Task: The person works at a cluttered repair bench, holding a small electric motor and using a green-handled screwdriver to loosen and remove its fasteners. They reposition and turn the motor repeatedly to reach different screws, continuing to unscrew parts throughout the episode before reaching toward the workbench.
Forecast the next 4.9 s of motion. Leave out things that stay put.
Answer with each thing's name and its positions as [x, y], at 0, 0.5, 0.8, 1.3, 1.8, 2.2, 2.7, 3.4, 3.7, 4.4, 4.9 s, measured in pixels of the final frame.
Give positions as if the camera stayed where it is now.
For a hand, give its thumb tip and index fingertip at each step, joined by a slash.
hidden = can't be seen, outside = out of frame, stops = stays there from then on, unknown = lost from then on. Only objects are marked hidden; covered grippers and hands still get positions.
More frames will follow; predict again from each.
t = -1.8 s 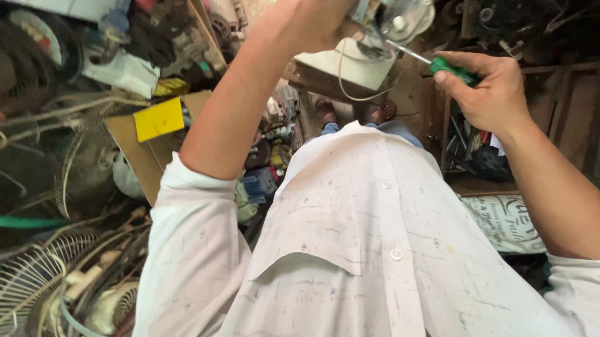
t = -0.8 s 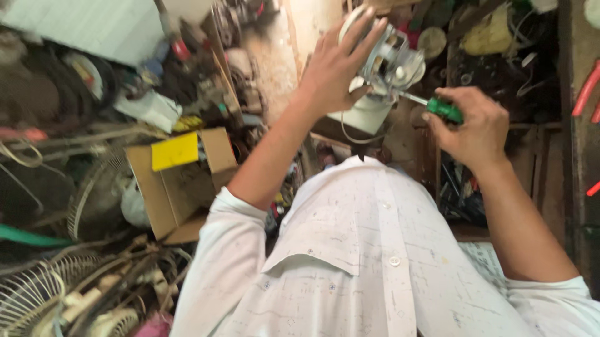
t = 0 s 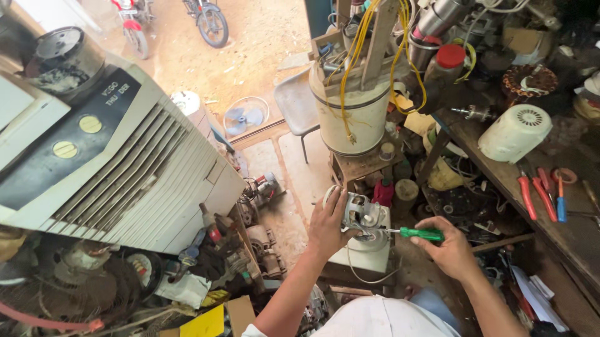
green-handled screwdriver: [406, 232] [410, 237] [411, 240] [409, 238] [403, 242] [406, 244] [408, 250] [411, 248] [421, 250] [442, 241] [431, 240]
table fan with exposed motor: [360, 215] [363, 218] [364, 218] [361, 218] [356, 219] [357, 219] [360, 218] [362, 215] [369, 214] [382, 205] [377, 210]
left hand: [359, 234]/[343, 190] [360, 235]/[345, 192] [360, 235]/[345, 190] [359, 237]/[341, 192] [355, 238]/[336, 194] [354, 237]/[338, 193] [358, 237]/[341, 193] [361, 235]/[343, 190] [364, 236]/[348, 186] [379, 225]/[359, 179] [375, 232]/[356, 183]
right hand: [415, 237]/[420, 227] [420, 239]/[419, 238] [424, 242]/[423, 241] [414, 248]/[417, 234] [416, 240]/[417, 242] [415, 248]/[414, 246] [415, 261]/[415, 251] [420, 254]/[420, 248] [430, 258]/[433, 249] [450, 247]/[453, 238] [439, 250]/[441, 239]

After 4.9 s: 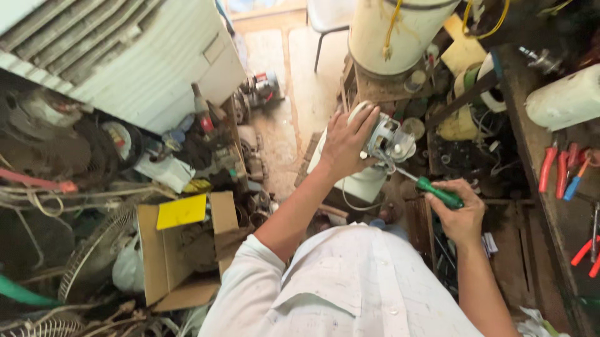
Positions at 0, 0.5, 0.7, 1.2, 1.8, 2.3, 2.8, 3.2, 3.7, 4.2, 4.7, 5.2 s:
green-handled screwdriver: [426, 184] [422, 185] [421, 180] [420, 175] [424, 177] [454, 198] [404, 157] [391, 160] [384, 159] [381, 158] [390, 174] [415, 234]
table fan with exposed motor: [386, 142] [384, 144] [383, 144] [384, 141] [397, 141] [402, 140] [391, 138] [383, 133] [377, 133] [374, 133] [369, 138] [362, 149]
left hand: [375, 163]/[377, 108] [372, 164]/[374, 110] [372, 162]/[372, 111] [372, 161]/[371, 109] [378, 159]/[383, 108] [386, 159]/[390, 106] [376, 155]/[394, 97] [376, 151]/[376, 99] [366, 151]/[369, 100] [363, 152]/[369, 102] [363, 160]/[364, 105] [361, 176]/[354, 118]
right hand: [429, 195]/[437, 186] [425, 196]/[430, 187] [425, 191]/[428, 180] [428, 180]/[427, 173] [425, 182]/[429, 169] [449, 201]/[450, 189] [390, 154]/[401, 146] [377, 147]/[382, 144] [370, 148]/[371, 146] [369, 147]/[370, 144] [373, 175]/[379, 165] [414, 243]/[421, 235]

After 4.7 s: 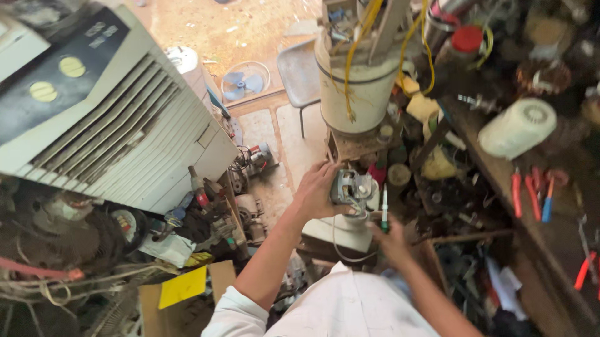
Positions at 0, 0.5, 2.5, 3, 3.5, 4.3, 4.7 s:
green-handled screwdriver: [384, 221] [418, 280] hidden hidden hidden [404, 208] [409, 211]
table fan with exposed motor: [351, 190] [343, 201] hidden hidden [360, 214] [353, 199] [356, 199]
left hand: [349, 211]/[340, 162] [348, 227]/[328, 175] unknown
right hand: [368, 224]/[372, 213] [418, 290]/[423, 279] unknown

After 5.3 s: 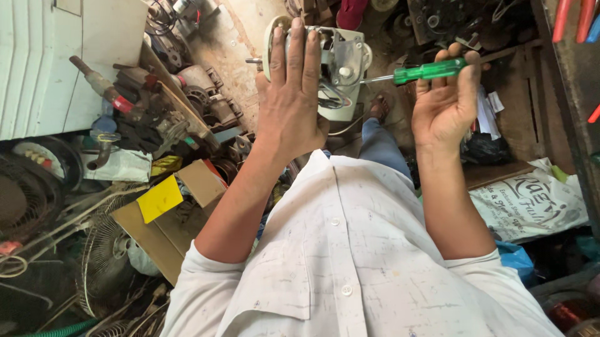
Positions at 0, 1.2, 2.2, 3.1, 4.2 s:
green-handled screwdriver: [405, 75] [462, 64] [347, 67] [339, 65] [349, 67]
table fan with exposed motor: [332, 67] [352, 43] [327, 49] [317, 50] [330, 53]
left hand: [319, 118]/[308, 29] [364, 104]/[328, 11] [322, 103]/[298, 16] [319, 102]/[290, 20] [322, 103]/[299, 17]
right hand: [468, 76]/[471, 59] [475, 53]/[531, 17] [331, 75]/[331, 68] [321, 66]/[322, 59] [338, 77]/[334, 61]

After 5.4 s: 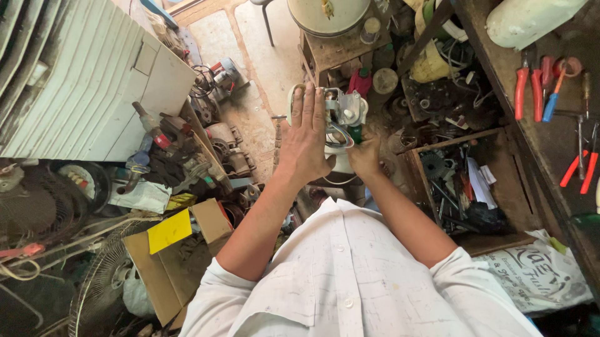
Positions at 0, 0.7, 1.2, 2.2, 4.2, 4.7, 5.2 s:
green-handled screwdriver: [355, 134] [347, 130] [346, 129] [352, 127] [383, 84] [380, 86] [350, 82]
table fan with exposed motor: [337, 118] [328, 115] [327, 113] [333, 113] [360, 52] [361, 54] [340, 59]
right hand: [336, 134]/[340, 128] [331, 132]/[332, 125] [327, 130]/[330, 124] [334, 126]/[337, 122] [365, 46]/[369, 49] [361, 48]/[368, 48] [346, 63]/[357, 52]

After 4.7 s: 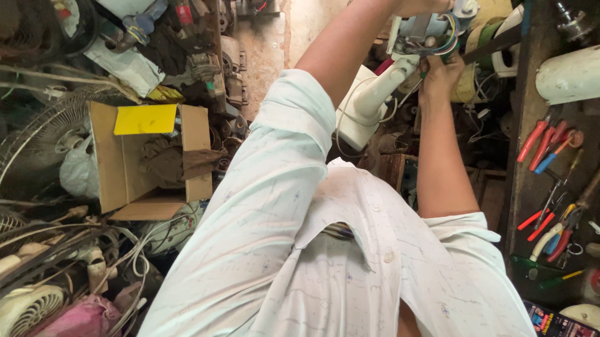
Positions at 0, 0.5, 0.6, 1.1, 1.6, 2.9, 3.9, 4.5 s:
green-handled screwdriver: [422, 77] [399, 58] [395, 54] [371, 34] [356, 28] [354, 28] [357, 28] [358, 40]
table fan with exposed motor: [424, 36] [398, 30] [380, 30] outside outside outside outside [340, 4]
right hand: [427, 30]/[433, 33] [402, 38]/[415, 33] [389, 27]/[402, 22] [353, 14]/[363, 11] [341, 12]/[351, 8] [337, 13]/outside [342, 12]/[356, 3] [344, 28]/[356, 24]

